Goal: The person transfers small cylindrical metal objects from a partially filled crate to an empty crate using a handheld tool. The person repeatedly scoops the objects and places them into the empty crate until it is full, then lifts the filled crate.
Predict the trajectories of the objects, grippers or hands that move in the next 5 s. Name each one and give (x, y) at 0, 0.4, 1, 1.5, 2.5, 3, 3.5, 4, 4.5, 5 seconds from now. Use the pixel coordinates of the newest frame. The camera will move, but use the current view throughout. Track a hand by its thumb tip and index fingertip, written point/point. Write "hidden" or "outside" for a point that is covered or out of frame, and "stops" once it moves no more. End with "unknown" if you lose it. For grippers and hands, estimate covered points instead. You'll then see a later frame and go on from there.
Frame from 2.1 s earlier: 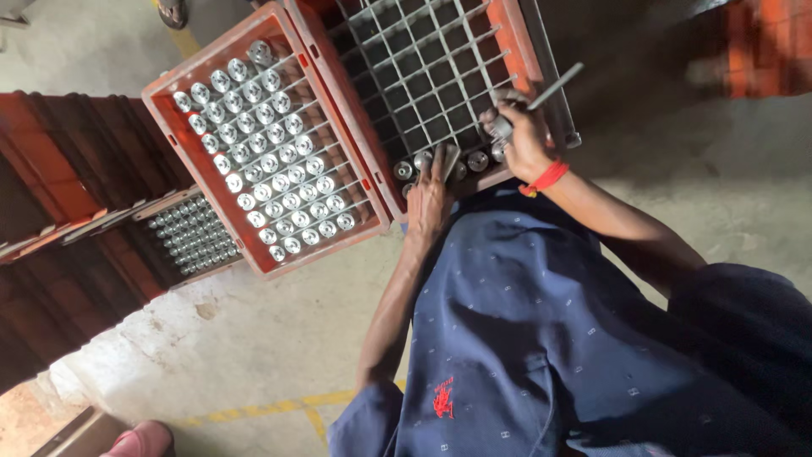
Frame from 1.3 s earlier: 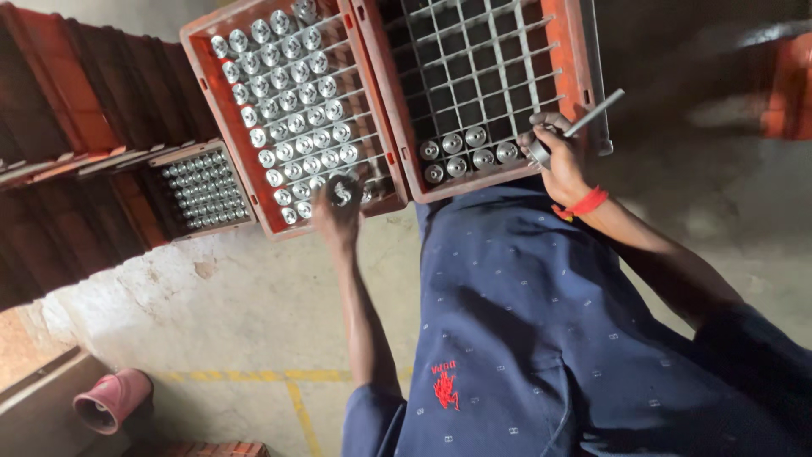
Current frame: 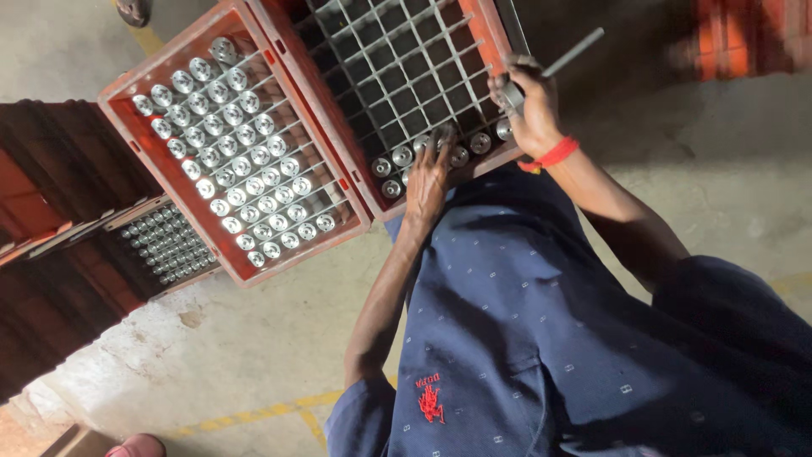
metal gauge tool with rod handle: (539, 79) (540, 103) (513, 125) (453, 129) (555, 107) (520, 124) (461, 140) (578, 82) (542, 137) (475, 169)
small shiny metal cylinder: (325, 222) (320, 224) (293, 252) (427, 183) (471, 119) stops
small shiny metal cylinder: (301, 185) (301, 185) (301, 185) (301, 185) (301, 185) (279, 216) (436, 183) (484, 118) (497, 104) (497, 104)
small shiny metal cylinder: (289, 166) (289, 166) (289, 166) (289, 166) (289, 166) (289, 166) (289, 166) (289, 166) (288, 185) (240, 195)
left hand: (446, 167)/(452, 130) (337, 217)/(314, 210) (319, 234)/(299, 232) (442, 189)/(430, 174) (356, 189)/(343, 169) (299, 208)/(274, 204) (456, 193)/(444, 177) (476, 148)/(479, 106) (317, 186)/(291, 170) (272, 193)/(254, 184)
right hand: (513, 74)/(511, 65) (510, 100)/(508, 91) (483, 124)/(479, 119) (422, 134)/(417, 128) (524, 103)/(522, 95) (489, 124)/(486, 119) (432, 145)/(426, 142) (545, 76)/(544, 66) (514, 134)/(509, 130) (445, 169)/(442, 163)

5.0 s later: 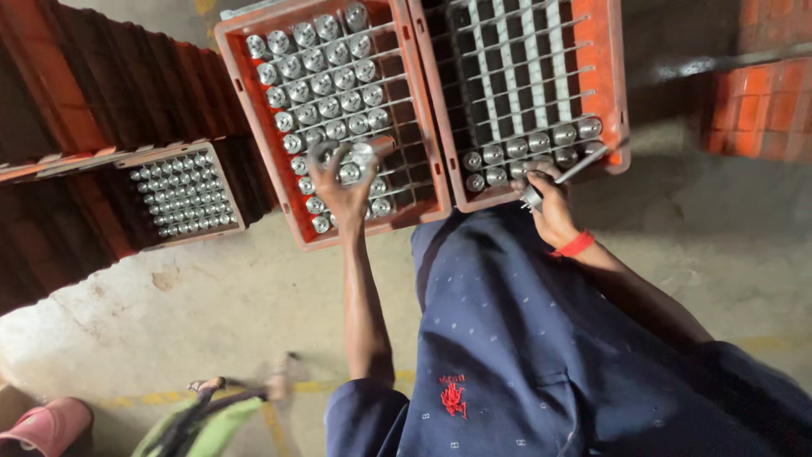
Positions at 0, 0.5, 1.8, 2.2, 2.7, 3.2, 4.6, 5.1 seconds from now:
metal gauge tool with rod handle: (560, 179) (525, 135) (591, 123) (581, 122) (563, 107) (620, 74) (583, 99) (607, 113)
small shiny metal cylinder: (363, 154) (483, 178) (484, 134) stops
small shiny metal cylinder: (378, 118) (378, 118) (383, 115) (372, 125) (528, 149) (504, 134) (506, 126) (506, 126)
small shiny metal cylinder: (372, 95) (372, 95) (372, 95) (372, 95) (372, 95) (372, 95) (535, 137) (569, 147)
left hand: (375, 160)/(356, 148) (491, 186)/(479, 171) (399, 111)/(367, 100) (389, 131)/(369, 106) (543, 162)/(531, 143) (506, 150)/(488, 121) (538, 149)/(531, 126) (579, 167)/(566, 153)
right hand: (529, 174)/(528, 167) (491, 134)/(489, 126) (563, 116)/(564, 108) (551, 115)/(548, 109) (532, 107)/(528, 101) (589, 62)/(589, 56) (554, 86)/(555, 81) (578, 109)/(576, 102)

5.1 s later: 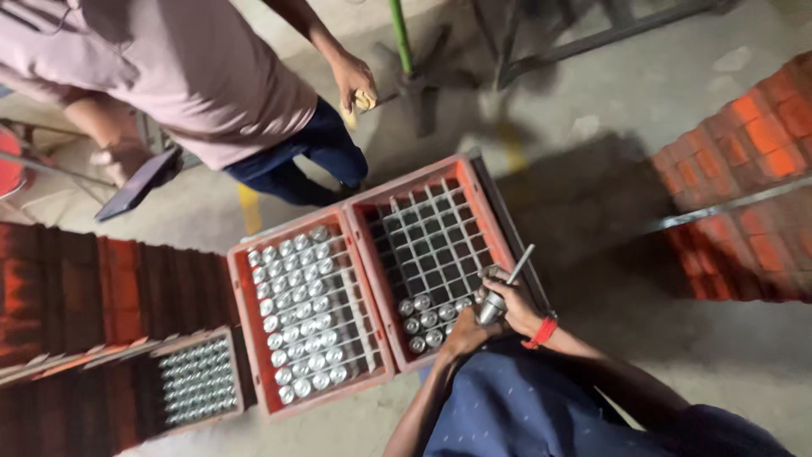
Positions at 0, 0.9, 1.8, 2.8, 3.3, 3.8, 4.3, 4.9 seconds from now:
metal gauge tool with rod handle: (507, 282) (544, 277) (503, 287) (540, 266) (536, 291) (524, 296) (480, 285) (554, 265)
small shiny metal cylinder: (488, 312) (438, 293) stops
small shiny metal cylinder: (326, 265) (326, 265) (353, 300) (458, 292) stops
small shiny metal cylinder: (322, 250) (322, 250) (322, 250) (322, 250) (321, 255) (311, 282) (461, 315) (476, 286)
left hand: (504, 329)/(496, 317) (375, 275)/(373, 283) (371, 292)/(374, 297) (460, 330)/(465, 290) (331, 257)/(306, 247) (329, 271)/(310, 267) (473, 327)/(459, 304) (474, 310)/(480, 278)
right hand: (483, 282)/(481, 276) (517, 268)/(515, 263) (481, 290)/(478, 284) (516, 264)/(515, 258) (511, 286)/(509, 282) (496, 290)/(496, 283) (455, 285)/(454, 279) (531, 261)/(530, 255)

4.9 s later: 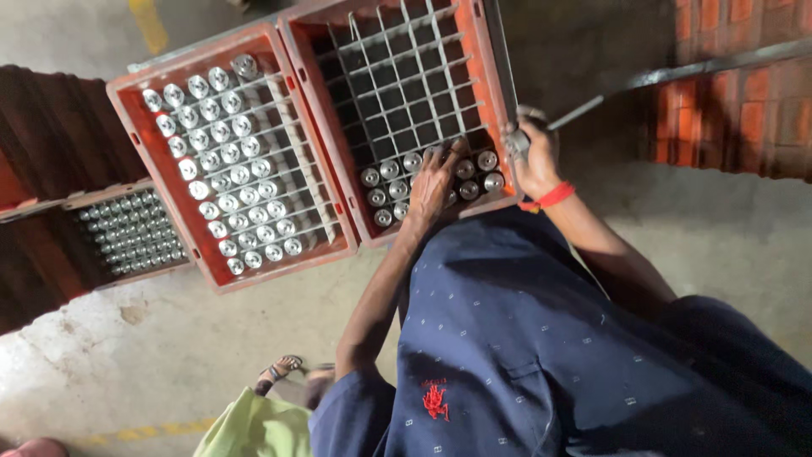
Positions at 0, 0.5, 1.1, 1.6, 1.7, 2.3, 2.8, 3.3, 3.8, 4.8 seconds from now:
metal gauge tool with rod handle: (548, 128) (537, 164) (510, 168) (458, 144) (463, 142) (566, 129) (486, 144) (454, 144) (465, 144) (464, 144)
small shiny metal cylinder: (245, 66) (245, 66) (262, 117) (438, 173) (443, 172) (480, 130) stops
small shiny metal cylinder: (292, 246) (292, 246) (292, 246) (292, 246) (292, 246) (292, 246) (287, 239) (329, 189) (440, 186) (427, 181)
left hand: (447, 175)/(460, 139) (265, 82)/(228, 64) (243, 124)/(265, 104) (446, 186)/(431, 168) (458, 185)/(441, 169) (440, 178)/(441, 152) (303, 222)/(281, 222) (356, 187)/(355, 177) (452, 192)/(433, 163) (429, 189)/(417, 168)
right hand: (522, 121)/(522, 112) (512, 154)/(511, 145) (484, 157)/(484, 147) (426, 140)/(422, 134) (430, 141)/(426, 136) (537, 118)/(534, 111) (460, 143)/(459, 140) (427, 145)/(423, 141) (435, 147)/(430, 143) (431, 140)/(429, 131)

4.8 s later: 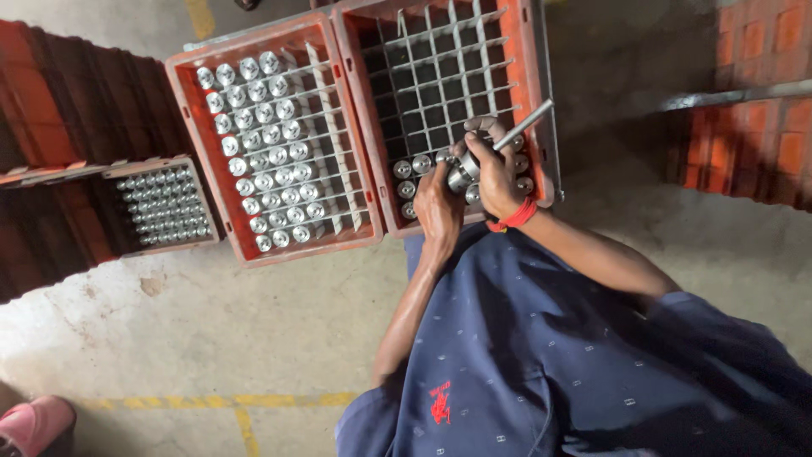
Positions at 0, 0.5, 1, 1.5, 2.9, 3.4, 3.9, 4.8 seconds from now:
metal gauge tool with rod handle: (499, 145) (546, 125) (524, 156) (488, 151) (547, 118) (551, 150) (507, 152) (487, 145)
small shiny metal cylinder: (459, 178) (400, 147) stops
small shiny metal cylinder: (315, 209) (315, 209) (315, 210) (290, 209) (426, 155) (389, 124) stops
small shiny metal cylinder: (308, 192) (308, 192) (308, 192) (308, 192) (308, 192) (308, 192) (304, 188) (464, 184)
left hand: (459, 187)/(449, 165) (399, 173)/(396, 139) (334, 209)/(315, 193) (320, 208)/(314, 192) (441, 168)/(419, 144) (376, 157)/(374, 141) (322, 188)/(299, 180) (478, 198)/(469, 182)
right hand: (467, 138)/(466, 130) (516, 117)/(516, 110) (495, 143)/(494, 143) (461, 150)/(460, 144) (514, 106)/(511, 103) (522, 140)/(520, 135) (479, 146)/(476, 141) (463, 148)/(459, 142)

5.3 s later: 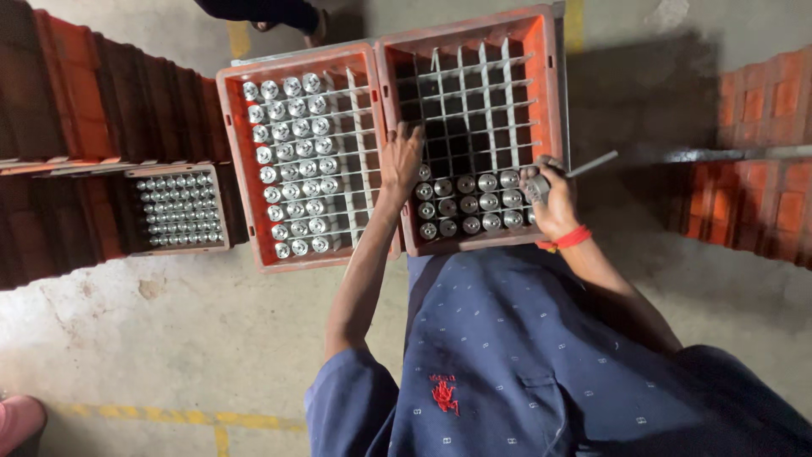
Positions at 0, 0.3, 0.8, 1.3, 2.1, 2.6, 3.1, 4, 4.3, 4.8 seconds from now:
metal gauge tool with rod handle: (567, 176) (563, 195) (529, 193) (492, 178) (564, 178) (538, 198) (499, 196) (576, 174) (556, 199) (532, 205)
small shiny metal cylinder: (329, 185) (329, 185) (312, 190) (463, 213) (414, 115) stops
small shiny metal cylinder: (327, 165) (327, 165) (327, 165) (327, 165) (327, 165) (329, 166) (378, 192) (412, 100) (410, 88) (410, 88)
left hand: (412, 139)/(419, 113) (373, 164)/(366, 151) (326, 196)/(310, 181) (469, 222)/(458, 206) (412, 117)/(417, 87) (342, 164)/(318, 154) (398, 192)/(389, 190) (415, 118)/(407, 89) (395, 112)/(396, 91) (338, 150)/(312, 138)
right hand: (540, 165)/(541, 156) (537, 181)/(535, 177) (499, 185)/(498, 180) (468, 172)/(466, 166) (537, 167)/(538, 161) (513, 192)/(515, 186) (476, 195)/(477, 184) (551, 162)/(552, 156) (531, 191)/(532, 185) (508, 199)/(507, 194)

